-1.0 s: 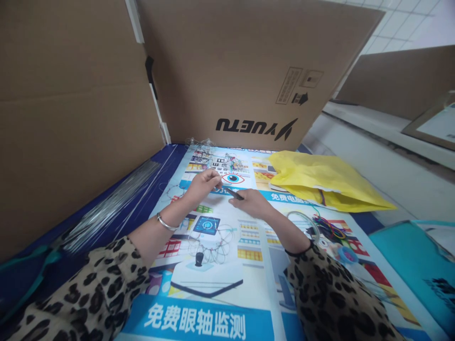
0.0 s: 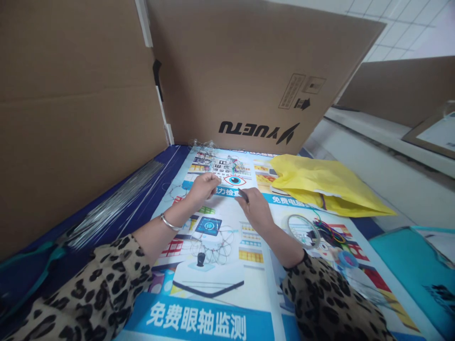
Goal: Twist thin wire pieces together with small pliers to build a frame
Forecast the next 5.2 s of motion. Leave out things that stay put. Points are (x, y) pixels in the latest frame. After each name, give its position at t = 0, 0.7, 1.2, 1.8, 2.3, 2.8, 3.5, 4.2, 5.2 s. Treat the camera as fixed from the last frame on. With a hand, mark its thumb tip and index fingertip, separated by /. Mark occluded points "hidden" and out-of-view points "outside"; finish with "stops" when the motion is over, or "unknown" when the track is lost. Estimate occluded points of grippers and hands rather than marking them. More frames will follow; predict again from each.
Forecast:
small dark needle-nose pliers: (244, 195) (234, 199) (233, 199) (233, 199) (231, 203) (233, 205) (239, 205) (240, 203) (236, 212)
thin silver wire loop frame: (226, 187) (224, 193) (225, 193) (224, 193) (224, 192) (225, 193) (227, 192) (229, 194) (213, 217)
left hand: (223, 180)/(218, 184) (225, 186)/(222, 190) (227, 186)/(223, 190) (227, 184)/(222, 189) (227, 185)/(226, 190) (231, 189)/(230, 192) (228, 188)/(226, 190) (229, 192)/(230, 194) (210, 222)/(205, 223)
right hand: (238, 197)/(240, 194) (235, 202)/(241, 197) (235, 202)/(240, 198) (233, 204)/(240, 201) (229, 208)/(238, 206) (230, 210)/(239, 215) (235, 208)/(243, 213) (236, 207)/(245, 212) (232, 218)/(242, 219)

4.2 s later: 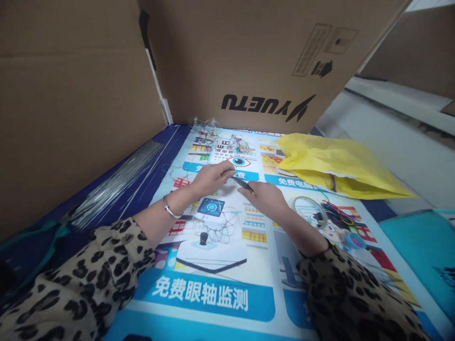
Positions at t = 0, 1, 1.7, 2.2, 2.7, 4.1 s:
small dark needle-nose pliers: (244, 185) (240, 194) (238, 197) stops
thin silver wire loop frame: (232, 175) (215, 198) (218, 198) stops
left hand: (233, 173)/(233, 175) (212, 203)/(208, 205) (215, 197)/(209, 208) (216, 195)/(211, 205) stops
right hand: (240, 189)/(249, 194) (236, 199)/(246, 201) stops

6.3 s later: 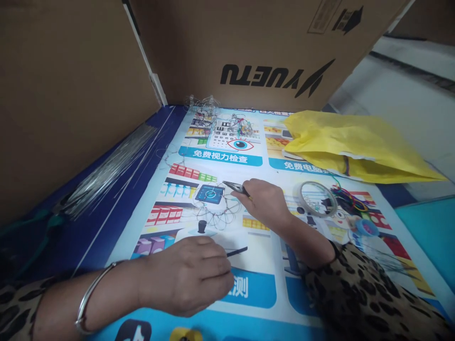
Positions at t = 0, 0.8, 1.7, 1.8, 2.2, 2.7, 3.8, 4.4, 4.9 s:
left hand: (226, 290)/(237, 285) (217, 267)/(233, 254) (222, 266)/(237, 251) (222, 266)/(236, 251) (224, 263)/(236, 245) (217, 244)/(229, 238) (216, 183)/(213, 190) (215, 184)/(214, 185) (216, 185)/(216, 187)

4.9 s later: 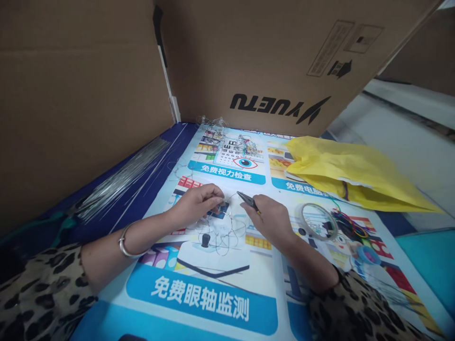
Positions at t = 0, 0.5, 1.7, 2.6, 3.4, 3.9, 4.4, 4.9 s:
right hand: (243, 205)/(254, 209) (245, 202)/(255, 207) (249, 203)/(259, 207) (255, 207)/(260, 207) stops

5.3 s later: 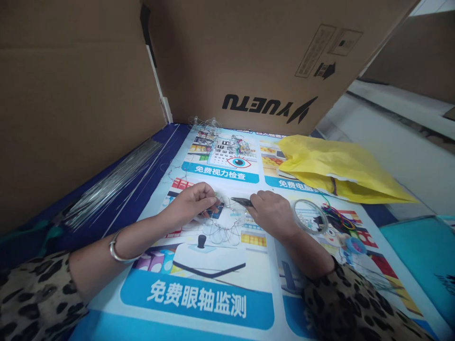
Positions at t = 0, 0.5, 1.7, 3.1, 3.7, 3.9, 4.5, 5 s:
small dark needle-nose pliers: (245, 202) (245, 202) (242, 204) (242, 204) (246, 199) (236, 205) (233, 204) (231, 204)
left hand: (218, 199)/(214, 200) (218, 200)/(214, 199) (218, 209)/(217, 208) (220, 204)/(212, 202) stops
right hand: (249, 205)/(255, 205) (250, 205)/(255, 205) (247, 207)/(252, 207) (245, 207)/(251, 208) (251, 200)/(255, 202) (246, 201)/(248, 204) (243, 200)/(245, 203) (244, 198)/(244, 202)

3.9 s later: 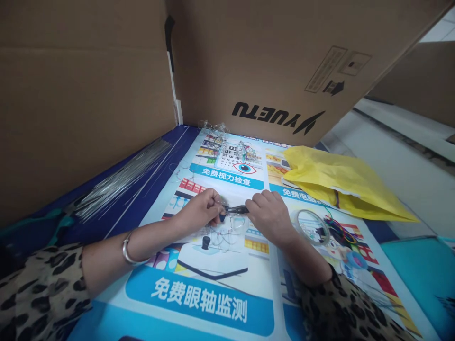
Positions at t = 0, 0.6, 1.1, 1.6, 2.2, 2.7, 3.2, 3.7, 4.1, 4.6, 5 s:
small dark needle-nose pliers: (240, 209) (238, 209) (236, 209) (236, 209) (237, 209) (254, 200) (245, 206) (243, 205) (248, 207) (266, 214) (257, 229)
thin silver wire loop frame: (227, 210) (226, 210) (226, 209) (227, 209) (227, 209) (229, 205) (229, 204) (226, 203) (224, 204) (217, 201) (217, 202)
left hand: (226, 207)/(220, 205) (225, 208)/(221, 206) (226, 208)/(220, 206) (226, 208)/(221, 204) (225, 208)/(220, 205) (224, 206)/(219, 205) (225, 203)/(221, 206) (220, 203)/(217, 210) (217, 202)/(216, 207) (211, 199)/(212, 196) (211, 202)/(212, 195)
right hand: (250, 207)/(252, 210) (248, 205)/(250, 209) (249, 204)/(249, 207) (249, 204)/(249, 207) (248, 207)/(249, 208) (245, 204)/(246, 205) (237, 210)/(241, 214) (236, 208)/(242, 212) (241, 210)/(240, 204) (262, 219)/(254, 215) (264, 236)/(245, 213)

